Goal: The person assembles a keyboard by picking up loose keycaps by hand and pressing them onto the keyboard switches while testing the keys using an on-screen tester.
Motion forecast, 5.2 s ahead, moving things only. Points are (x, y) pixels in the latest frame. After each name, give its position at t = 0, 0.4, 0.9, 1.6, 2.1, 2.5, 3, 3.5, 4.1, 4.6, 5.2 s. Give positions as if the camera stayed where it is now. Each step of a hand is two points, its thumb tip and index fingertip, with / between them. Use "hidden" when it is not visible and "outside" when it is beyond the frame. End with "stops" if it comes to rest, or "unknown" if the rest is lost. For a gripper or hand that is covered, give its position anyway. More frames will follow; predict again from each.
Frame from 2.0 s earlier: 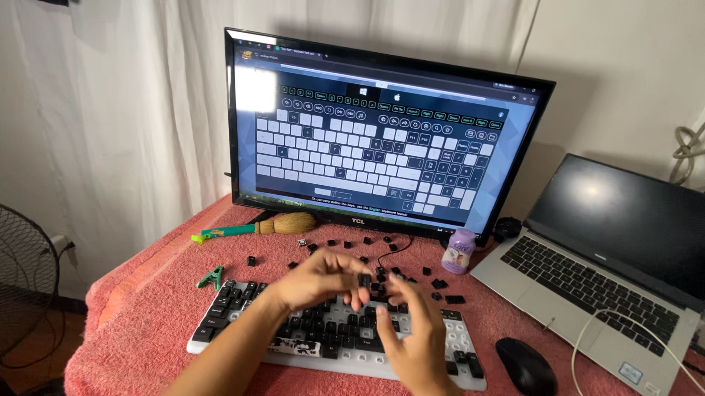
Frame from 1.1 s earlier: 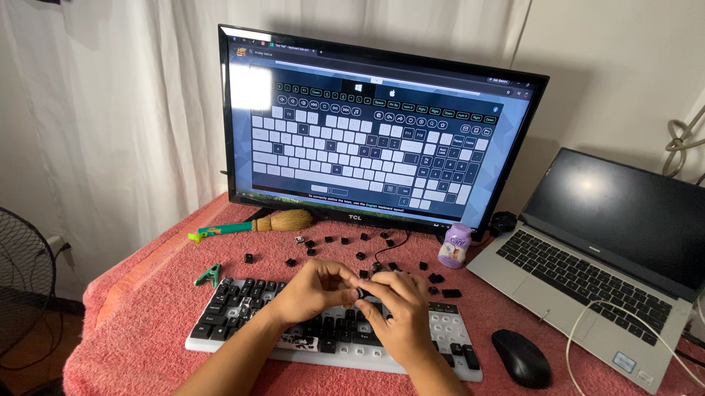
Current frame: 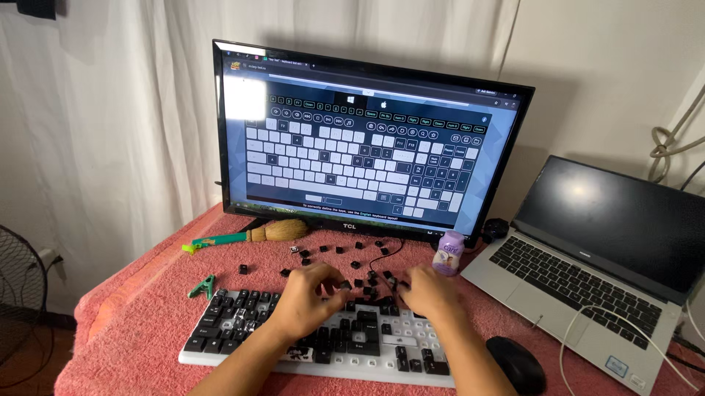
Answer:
black keycap: (345, 287) (347, 284) (342, 282) (342, 281) (341, 282) hidden hidden hidden (373, 282) stops
black keycap: hidden hidden (397, 267) (402, 273) (403, 275) (399, 272) (402, 273) (396, 289) (391, 307) stops
left hand: (344, 291)/(344, 285) (346, 291)/(342, 282) (342, 288)/(339, 281) (342, 287)/(343, 274) (341, 286)/(342, 275) (289, 268)/(286, 263) (397, 298)/(397, 286) (394, 290)/(397, 274) (369, 287)/(374, 276) stops
right hand: (397, 281)/(407, 275) (396, 285)/(394, 277) (403, 269)/(393, 252) (406, 260)/(396, 282) (403, 259)/(403, 288) (404, 261)/(397, 278) (406, 262)/(394, 278) (398, 268)/(387, 282) (389, 319)/(388, 309) stops

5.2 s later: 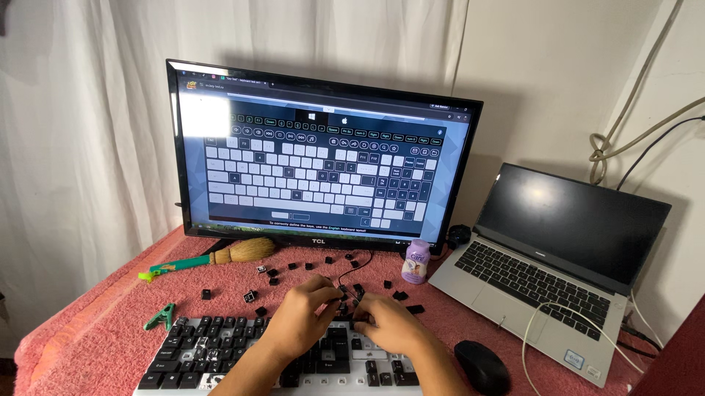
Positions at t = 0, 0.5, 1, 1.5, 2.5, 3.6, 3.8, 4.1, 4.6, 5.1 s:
black keycap: (339, 298) (339, 299) (339, 300) (339, 302) (327, 288) (327, 292) (327, 291) (325, 291) (330, 292) (331, 295)
left hand: (337, 306)/(342, 294) (336, 306)/(341, 295) (336, 308)/(341, 297) (338, 308)/(341, 298) (328, 295)/(330, 283) (328, 297)/(331, 286) (328, 297)/(331, 285) (328, 297)/(331, 282) (330, 298)/(334, 285) (331, 302)/(335, 288)
right hand: (356, 329)/(358, 319) (353, 331)/(352, 323) (361, 325)/(356, 322) (361, 325)/(354, 321) (463, 370)/(469, 340) (463, 369)/(472, 334) (462, 369)/(471, 335) (463, 369)/(471, 337) (389, 371)/(398, 341) (344, 382)/(364, 339)

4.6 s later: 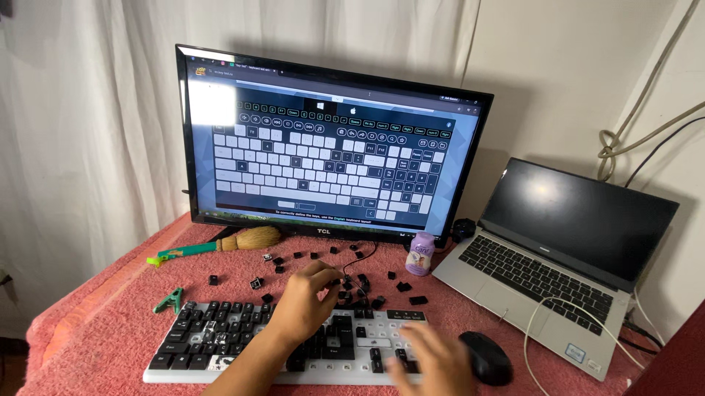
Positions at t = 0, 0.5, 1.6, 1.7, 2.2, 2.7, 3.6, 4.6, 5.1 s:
right hand: (394, 362)/(403, 333) (348, 372)/(368, 331) (353, 376)/(366, 331) (354, 376)/(367, 332) (354, 375)/(366, 332) (356, 372)/(373, 328) (354, 374)/(367, 333) (357, 374)/(368, 333) (362, 369)/(375, 326)

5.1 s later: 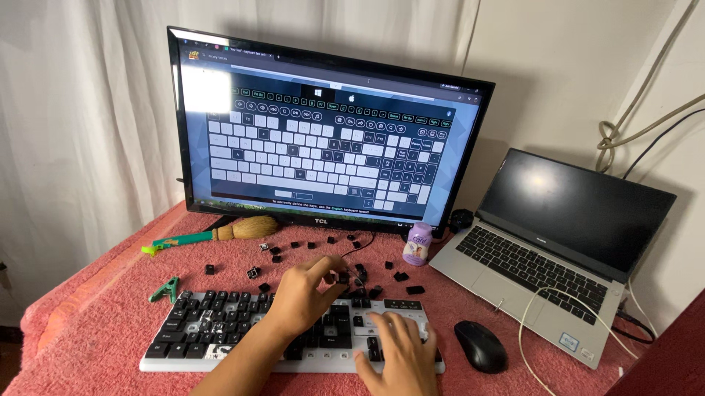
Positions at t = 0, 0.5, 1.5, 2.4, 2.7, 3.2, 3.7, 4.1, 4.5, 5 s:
black keycap: (343, 277) (338, 273) hidden hidden (227, 277) stops
black keycap: hidden hidden hidden hidden hidden hidden (360, 260) (367, 306) (360, 327) (357, 331)
left hand: (343, 288)/(342, 266) (337, 281)/(342, 263) (284, 269)/(287, 260) (269, 278)/(269, 275) (232, 272)/(234, 264) (390, 280)/(370, 271) (358, 267)/(363, 257) (367, 316)/(372, 302) (361, 341)/(365, 324) (360, 346)/(360, 319)
right hand: (359, 357)/(372, 315) (404, 341)/(416, 308) (397, 349)/(405, 315) (391, 356)/(396, 324) (391, 353)/(397, 321) (394, 352)/(400, 322) (392, 352)/(399, 320) (402, 345)/(402, 326) (398, 346)/(396, 334) (392, 348)/(388, 336)

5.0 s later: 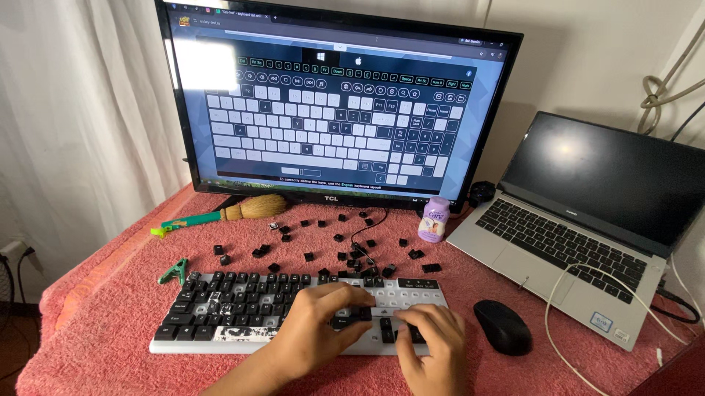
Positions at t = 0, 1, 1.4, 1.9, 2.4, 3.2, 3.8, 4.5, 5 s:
black keycap: (365, 314) (361, 318) (358, 318) (360, 319) (403, 290) hidden hidden hidden hidden
left hand: (368, 329)/(367, 301) (363, 327)/(365, 311) (357, 329)/(354, 321) (360, 331)/(358, 312) (395, 292)/(412, 283) (404, 307)/(414, 308) (398, 311)/(411, 311) (405, 318)/(414, 316) (396, 315)/(411, 304)
right hand: (404, 330)/(400, 317) (461, 321)/(467, 301) (468, 325)/(472, 303) (468, 326)/(472, 305) (416, 335)/(438, 294) (410, 349)/(419, 308) (411, 351)/(419, 317) (415, 353)/(418, 322) (413, 351)/(418, 303)

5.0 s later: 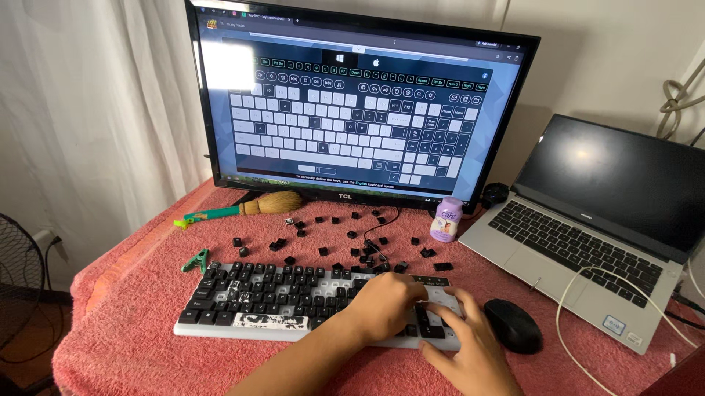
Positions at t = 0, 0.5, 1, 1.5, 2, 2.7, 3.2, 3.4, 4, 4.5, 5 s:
black keycap: hidden hidden hidden hidden hidden (370, 235) (365, 262) (366, 258) (293, 208) (280, 236) (267, 261)
left hand: (406, 312)/(421, 301) (410, 320)/(420, 297) (406, 326)/(421, 295) (406, 320)/(422, 282) (374, 242)/(380, 227) (367, 240)/(377, 234) (358, 265)/(364, 251) (362, 272)/(369, 252) (293, 215)/(296, 200) (259, 275)/(266, 265) (266, 270)/(279, 254)
right hand: (421, 347)/(427, 301) (421, 347)/(441, 292) (423, 355)/(435, 289) (416, 343)/(435, 288) (420, 346)/(443, 282) (420, 346)/(445, 281) (420, 347)/(443, 285) (421, 347)/(445, 285) (420, 347)/(443, 287) (303, 343)/(321, 284) (305, 345)/(326, 276)

